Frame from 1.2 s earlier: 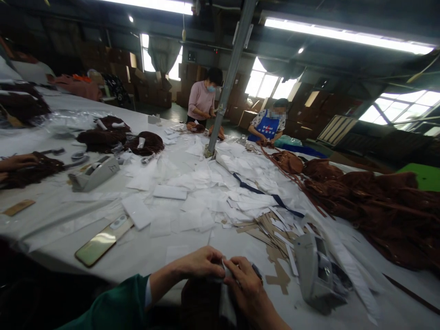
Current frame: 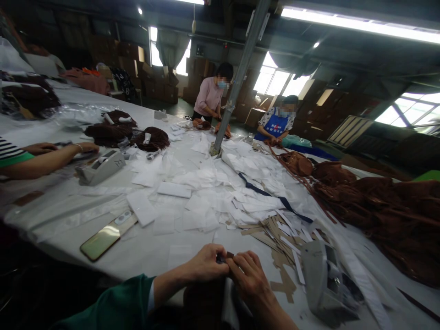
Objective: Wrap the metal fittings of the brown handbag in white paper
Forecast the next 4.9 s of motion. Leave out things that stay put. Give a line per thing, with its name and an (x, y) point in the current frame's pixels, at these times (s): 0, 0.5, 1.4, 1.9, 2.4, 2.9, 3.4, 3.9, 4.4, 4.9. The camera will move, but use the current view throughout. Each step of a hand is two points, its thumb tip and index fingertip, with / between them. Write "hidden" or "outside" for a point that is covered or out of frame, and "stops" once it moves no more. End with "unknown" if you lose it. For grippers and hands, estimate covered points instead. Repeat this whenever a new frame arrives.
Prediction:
brown handbag: (210, 303) (213, 304) (214, 295) (226, 295) (233, 296) (236, 294) (236, 295) (237, 296) (225, 303) (225, 303)
left hand: (227, 267)/(226, 266) (229, 267)/(228, 269) (226, 261)/(226, 267) (228, 256)/(227, 264) (221, 257)/(224, 254) (220, 260)/(223, 256) (219, 259)/(220, 253) (218, 257)/(219, 254) (224, 264)/(223, 261) (225, 269)/(222, 262)
right hand: (233, 265)/(226, 262) (234, 259)/(229, 263) (242, 265)/(228, 255) (268, 260)/(266, 249) (366, 312)/(356, 318) (356, 306)/(352, 311) outside outside (264, 295)/(258, 297) (230, 264)/(227, 276)

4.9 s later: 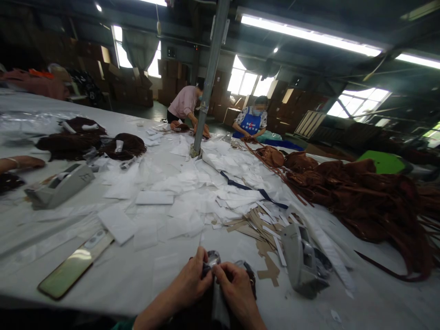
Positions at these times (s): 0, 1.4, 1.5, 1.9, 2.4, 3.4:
brown handbag: (213, 304) (217, 300) (216, 300) (216, 301) (212, 291) (210, 292)
small white wrapping paper: (212, 262) (210, 257) (211, 257) (213, 256) (198, 249) (211, 257)
left hand: (211, 269)/(208, 263) (209, 263)/(210, 265) (209, 263)/(209, 265) (211, 258)/(209, 268) (196, 242)/(195, 253) (206, 255)/(207, 244)
right hand: (215, 263)/(214, 276) (213, 259)/(214, 274) (213, 259)/(215, 276) (213, 261)/(215, 271) (219, 253)/(217, 253) (206, 258)/(213, 237)

